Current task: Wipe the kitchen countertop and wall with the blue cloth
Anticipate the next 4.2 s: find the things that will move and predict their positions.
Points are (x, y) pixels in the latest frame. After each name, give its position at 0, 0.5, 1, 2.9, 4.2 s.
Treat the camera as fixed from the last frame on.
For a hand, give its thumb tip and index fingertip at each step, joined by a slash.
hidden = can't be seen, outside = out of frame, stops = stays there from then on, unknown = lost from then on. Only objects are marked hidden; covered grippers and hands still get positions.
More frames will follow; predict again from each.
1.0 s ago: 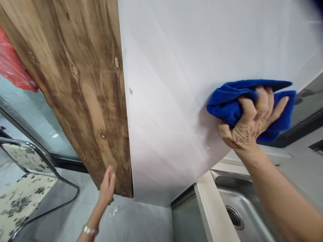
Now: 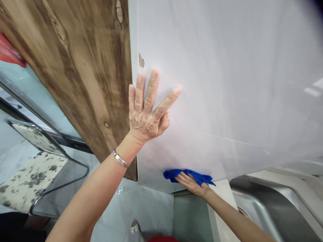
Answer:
blue cloth: (189, 177) (179, 184) (216, 182) (179, 187) (166, 228)
left hand: (170, 114)/(169, 91) (171, 115)/(168, 93) (171, 113)/(167, 89) (169, 112)/(164, 92) (150, 210)/(155, 205)
right hand: (185, 179)/(177, 177) (181, 180)/(171, 178) (217, 185)/(207, 180) (176, 196)/(171, 193) (178, 223)/(170, 205)

